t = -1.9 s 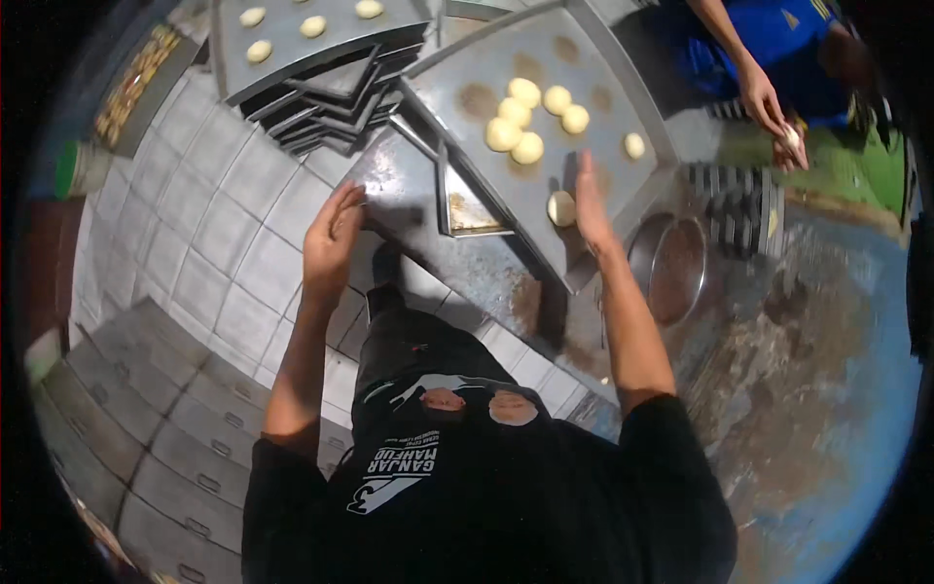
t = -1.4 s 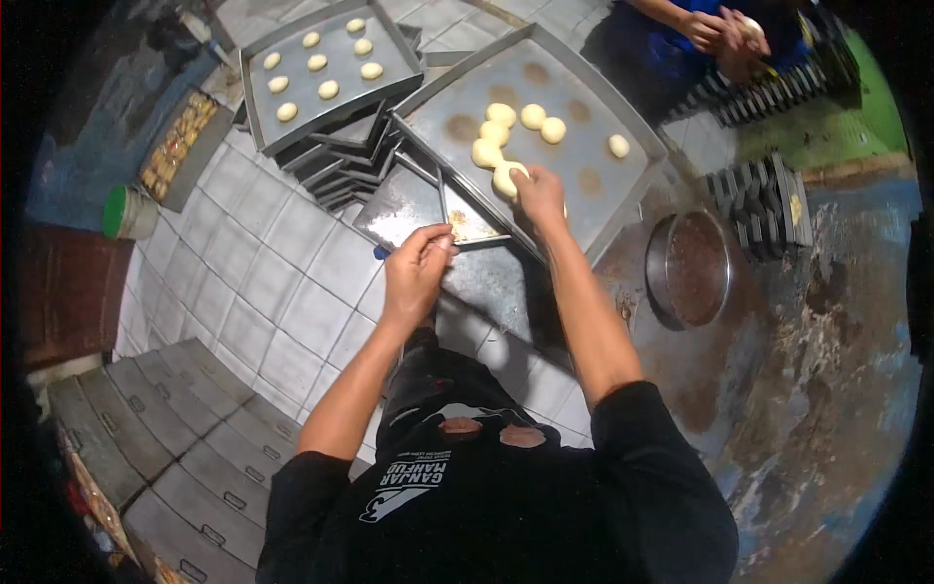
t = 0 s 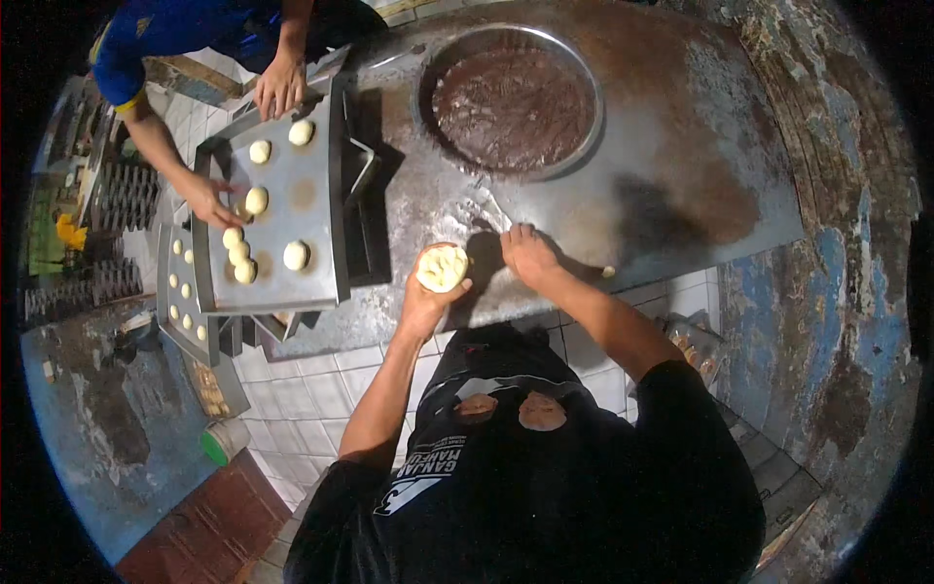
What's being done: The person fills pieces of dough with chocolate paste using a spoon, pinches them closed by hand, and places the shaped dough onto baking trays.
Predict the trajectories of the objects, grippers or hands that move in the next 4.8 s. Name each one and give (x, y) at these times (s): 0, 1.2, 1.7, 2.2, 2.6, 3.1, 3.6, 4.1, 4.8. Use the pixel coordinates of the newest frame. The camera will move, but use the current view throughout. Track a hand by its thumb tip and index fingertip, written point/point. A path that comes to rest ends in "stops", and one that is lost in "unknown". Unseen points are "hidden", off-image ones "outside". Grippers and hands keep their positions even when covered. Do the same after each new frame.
pale dough ball: (441, 267) (485, 194) (517, 279) (551, 320) (494, 362) (400, 376) (298, 182) (300, 193) (300, 193)
pale dough ball: (245, 270) (245, 270) (245, 270) (245, 270) (245, 270) (245, 270) (245, 270) (245, 270) (252, 295)
left hand: (472, 285)/(451, 244) (480, 197)/(466, 178) (546, 279)/(519, 250) (571, 312)/(557, 278) (522, 354)/(502, 317) (363, 367)/(382, 316) (268, 344)/(260, 323) (253, 364)/(243, 346) (248, 339)/(248, 324)
right hand: (517, 248)/(516, 238) (516, 239)/(513, 224) (540, 275)/(521, 249) (570, 304)/(565, 287) (530, 353)/(511, 326) (395, 382)/(390, 352) (304, 195)/(310, 173) (305, 174)/(313, 146) (259, 298)/(273, 291)

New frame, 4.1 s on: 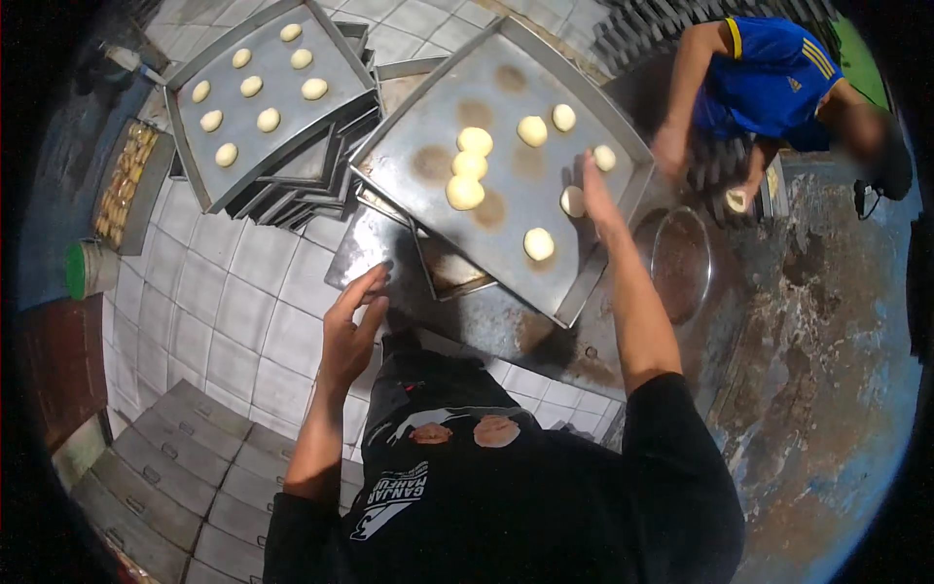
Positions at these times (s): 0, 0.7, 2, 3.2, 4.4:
metal spoon: hidden hidden (587, 344) (637, 327) hidden
pale dough ball: (464, 191) (477, 238) (616, 340) (614, 293) (644, 432)
left hand: (382, 305)/(380, 270) (452, 290)/(446, 265) (611, 357)/(610, 328) (607, 302)/(613, 287) (653, 425)/(655, 394)
right hand: (558, 172)/(572, 156) (475, 247)/(479, 247) (591, 362)/(590, 355) (632, 351)/(637, 339) (665, 428)/(680, 401)

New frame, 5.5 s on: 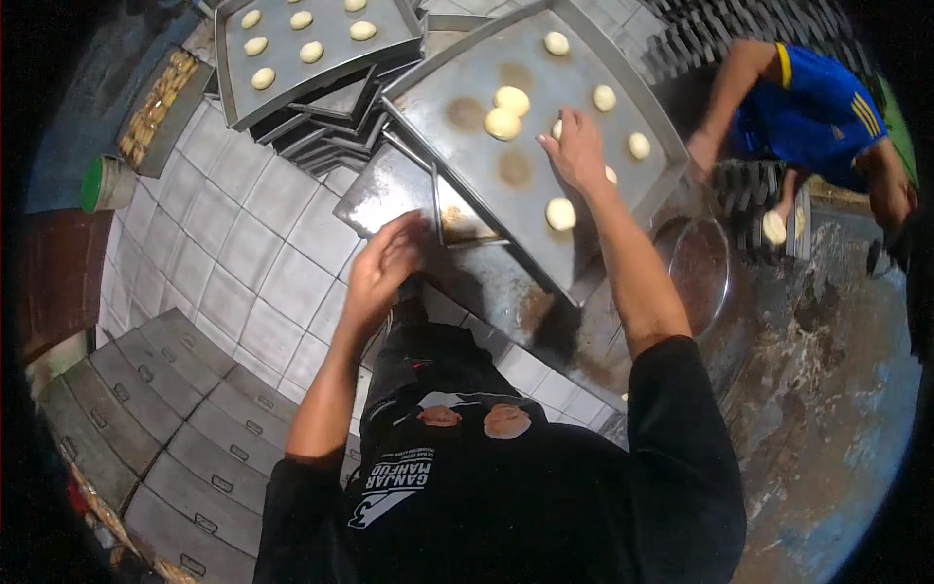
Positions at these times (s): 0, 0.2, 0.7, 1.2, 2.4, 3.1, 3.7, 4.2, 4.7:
metal spoon: hidden hidden hidden (657, 372) (641, 288) (654, 278) (624, 323) stops
pale dough ball: (511, 101) (511, 101) (529, 93) (624, 345) (630, 307) (669, 266) (636, 362) (642, 414) (621, 422)
left hand: (416, 254)/(418, 215) (388, 250)/(385, 206) (520, 161)/(517, 125) (637, 311)/(623, 323) (629, 323)/(636, 301) (663, 274)/(668, 252) (625, 369)/(634, 338) (648, 417)/(656, 388) (626, 405)/(627, 375)
right hand: (551, 129)/(570, 110) (542, 121)/(555, 101) (536, 87)/(541, 92) (613, 339)/(619, 322) (642, 308)/(637, 299) (659, 305)/(662, 293) (640, 372)/(650, 354) (646, 408)/(647, 399) (612, 421)/(622, 397)

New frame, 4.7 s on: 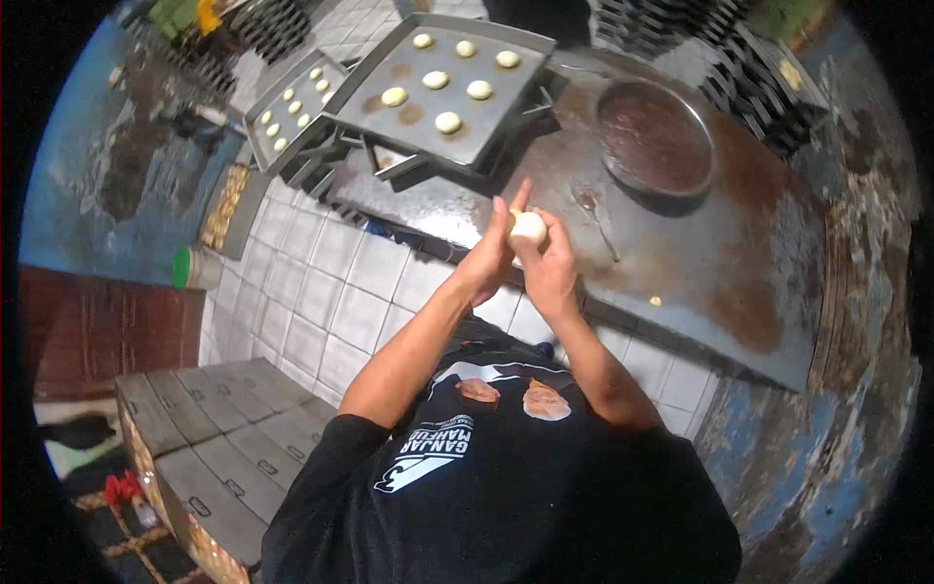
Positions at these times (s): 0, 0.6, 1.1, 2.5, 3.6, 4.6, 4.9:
metal spoon: (598, 223) hidden hidden (602, 211) (600, 160) (615, 207) (615, 207)
pale dough ball: (527, 229) (408, 114) stops
pale dough ball: (393, 96) (393, 96) (393, 96) (537, 265) (571, 153) (579, 230) (540, 249)
left hand: (507, 198)/(536, 197) (341, 172)/(342, 164) (326, 174)/(329, 165) (558, 284)/(560, 252) (590, 143)/(576, 120) (614, 232)/(615, 230) (563, 253)/(567, 233)
right hand: (515, 233)/(529, 212) (410, 121)/(421, 99) (419, 86)/(427, 94) (597, 245)/(598, 238) (617, 156)/(611, 156) (619, 249)/(629, 227) (558, 257)/(553, 232)

